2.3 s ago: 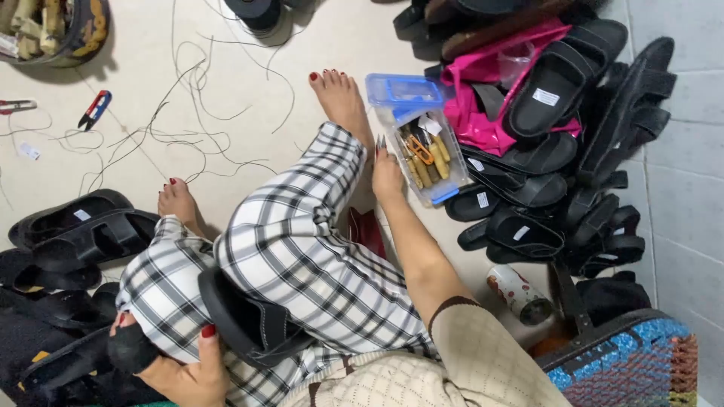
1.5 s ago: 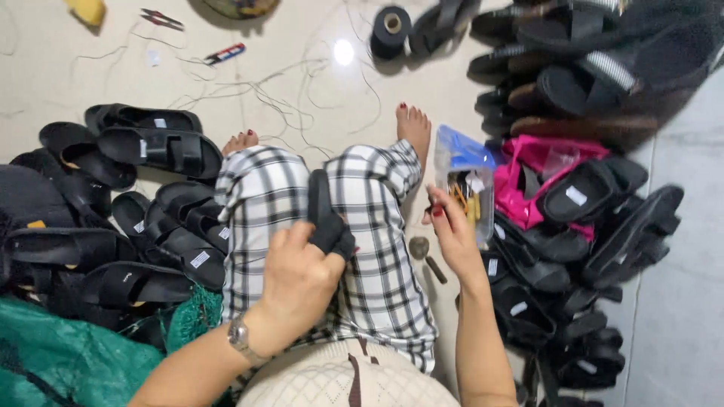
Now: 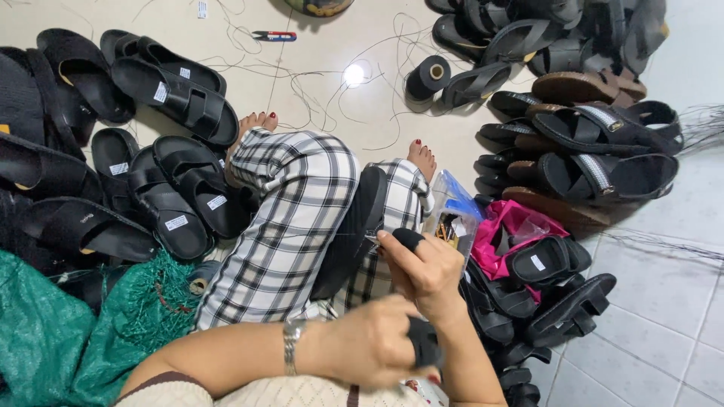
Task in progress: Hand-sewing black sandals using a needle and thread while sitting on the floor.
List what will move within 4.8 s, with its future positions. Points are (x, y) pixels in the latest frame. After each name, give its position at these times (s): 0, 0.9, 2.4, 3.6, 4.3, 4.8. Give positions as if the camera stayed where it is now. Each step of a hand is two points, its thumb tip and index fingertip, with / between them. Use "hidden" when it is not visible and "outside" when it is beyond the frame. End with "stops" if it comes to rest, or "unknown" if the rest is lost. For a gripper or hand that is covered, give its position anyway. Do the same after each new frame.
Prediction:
black sandal with white stitching: (353, 232) (359, 230) (344, 215) (360, 205) (368, 178) (369, 202)
red thread snips: (374, 240) hidden (404, 210) hidden hidden hidden
left hand: (427, 367)/(410, 363) (352, 243)/(351, 244) (348, 272)/(318, 274) (348, 280)/(315, 263) (375, 237)/(349, 237) (336, 302)/(329, 229)
right hand: (390, 244)/(382, 231) (387, 238)/(388, 240) (399, 250)/(411, 239) (405, 273)/(415, 266) (376, 215)/(377, 197) (399, 309)/(375, 277)

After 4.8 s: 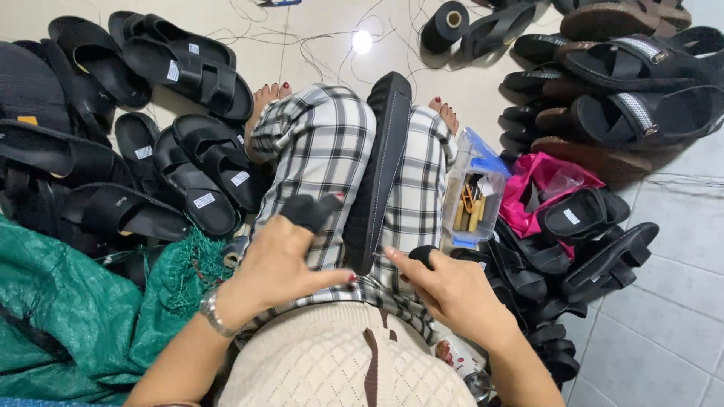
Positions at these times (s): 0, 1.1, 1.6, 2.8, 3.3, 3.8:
black sandal with white stitching: (379, 170) (383, 157) (365, 165) (380, 174) (383, 171) (381, 162)
wooden-handled sewing awl: hidden (410, 262) hidden (409, 264) (448, 282) (551, 286)
black sewing thread: hidden hidden hidden (375, 256) (403, 290) (452, 283)
left hand: (350, 276)/(339, 200) (369, 268)/(347, 241) (358, 338)/(340, 201) (340, 275)/(345, 271) (383, 269)/(348, 256) (376, 260)/(349, 236)
right hand: (416, 281)/(389, 248) (415, 280)/(384, 247) (378, 283)/(381, 243) (433, 293)/(410, 257) (420, 281)/(422, 276) (519, 274)/(534, 245)

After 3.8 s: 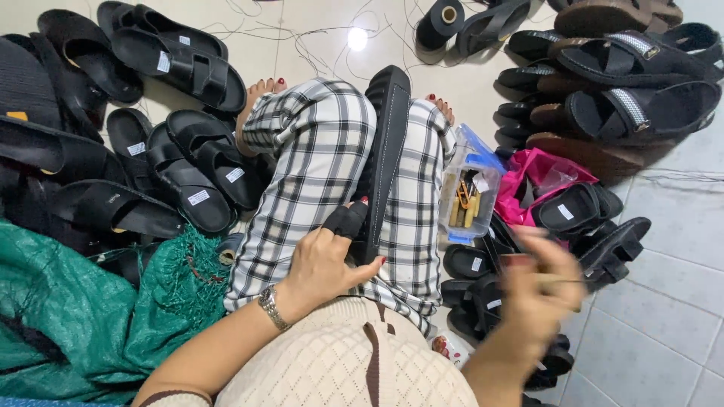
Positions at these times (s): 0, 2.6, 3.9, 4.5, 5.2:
black sandal with white stitching: (382, 162) (389, 172) (389, 172) (389, 172) (393, 182)
wooden-handled sewing awl: (549, 280) hidden outside (599, 288) (431, 267)
black sewing thread: (452, 279) hidden (537, 253) hidden hidden
left hand: (378, 257)/(351, 234) (284, 237)/(262, 208) (300, 223)/(295, 200) (366, 290)/(364, 195) (373, 294)/(381, 212)

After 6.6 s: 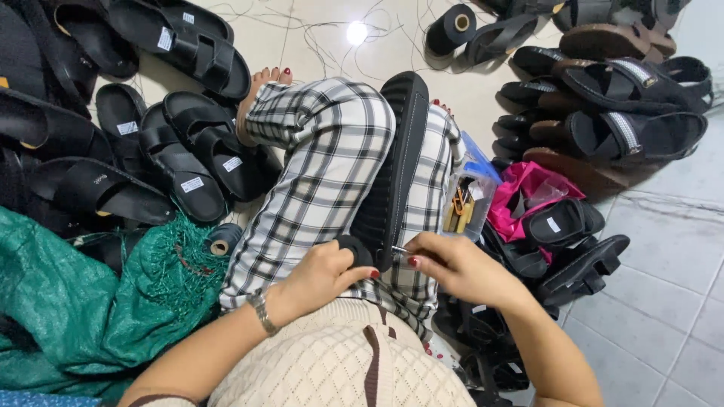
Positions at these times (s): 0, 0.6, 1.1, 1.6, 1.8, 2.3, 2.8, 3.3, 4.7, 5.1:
wooden-handled sewing awl: (416, 256) (396, 249) (417, 256) (439, 264) (430, 280) (434, 273) (437, 267) (428, 240) (421, 244) (411, 248)
black sewing thread: (379, 246) (371, 268) (380, 266) (389, 264) (412, 261) (465, 252) (389, 261) (373, 252) (360, 247) (363, 248)
left hand: (378, 275)/(346, 275) (352, 258)/(363, 250) (375, 268)/(356, 265) (379, 285)/(366, 214) (379, 276)/(365, 216) (205, 211)/(185, 223) (355, 305)/(374, 282) (337, 282)/(311, 297) (360, 277)/(376, 195) (373, 274)/(377, 202)
right hand: (415, 261)/(409, 258) (401, 253)/(398, 240) (425, 288)/(401, 250) (411, 275)/(410, 275) (425, 285)/(413, 280) (686, 273)/(697, 289) (411, 271)/(410, 266) (408, 237)/(408, 243) (417, 258)/(393, 234) (417, 259)/(389, 239)

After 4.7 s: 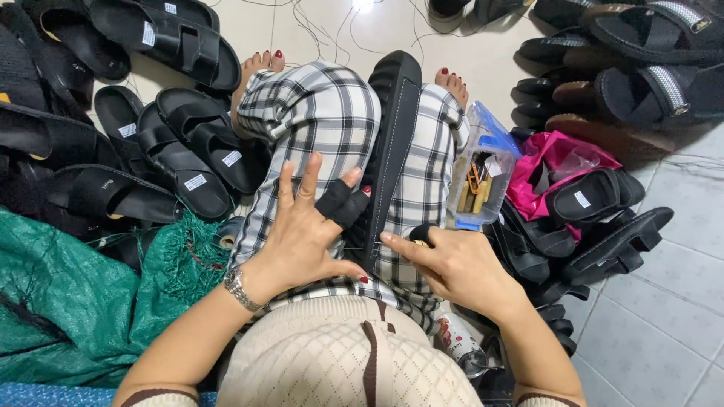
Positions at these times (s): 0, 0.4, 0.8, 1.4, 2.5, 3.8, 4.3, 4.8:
wooden-handled sewing awl: (419, 244) (408, 248) (400, 250) (388, 253) (409, 279) (410, 262) (453, 227) (433, 236)
black sewing thread: (355, 249) (359, 249) (362, 249) (367, 249) hidden (370, 252) (375, 251) (353, 244)
left hand: (359, 278)/(367, 193) (371, 274)/(370, 200) (372, 268)/(368, 195) (356, 261)/(355, 245) (381, 280)/(356, 212) (340, 267)/(306, 274) (342, 280)/(309, 289) (194, 213)/(168, 204)
right hand: (415, 259)/(387, 235) (415, 260)/(385, 239) (396, 250)/(381, 238) (398, 256)/(395, 248) (382, 290)/(388, 270) (403, 273)/(401, 235) (425, 220)/(422, 226) (436, 253)/(419, 221)

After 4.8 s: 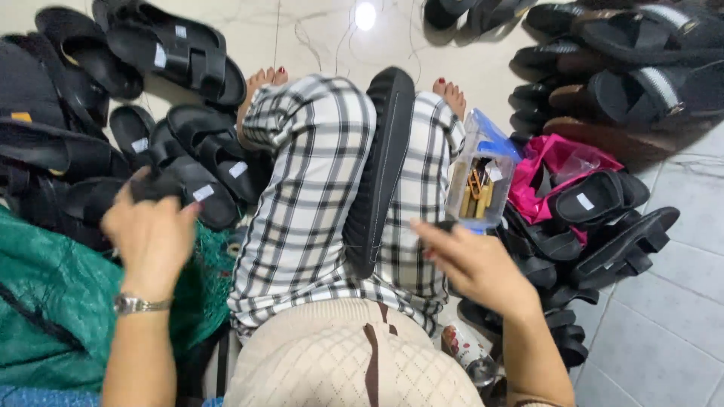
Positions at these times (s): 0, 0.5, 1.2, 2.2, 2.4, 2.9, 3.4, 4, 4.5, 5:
wooden-handled sewing awl: (433, 237) (413, 246) (399, 247) (389, 249) (381, 245) (401, 253) (419, 260) (401, 268) (610, 219) (424, 269)
black sewing thread: (356, 249) (356, 247) hidden hidden (359, 242) hidden hidden (380, 268) (363, 235) (361, 253)
left hand: (203, 219)/(179, 209) (358, 280)/(366, 189) (370, 277)/(372, 200) (363, 274)/(362, 259) (354, 257)/(352, 245) (371, 275)/(340, 273) (381, 280)/(340, 259) (363, 286)/(349, 250) (190, 201)/(177, 216) (330, 291)/(317, 285)
right hand: (437, 254)/(419, 222) (414, 258)/(386, 235) (407, 252)/(384, 239) (395, 253)/(391, 243) (394, 254)/(383, 241) (401, 264)/(379, 243) (395, 268)/(393, 261) (406, 262)/(395, 242) (609, 217)/(615, 205) (400, 272)/(400, 264)

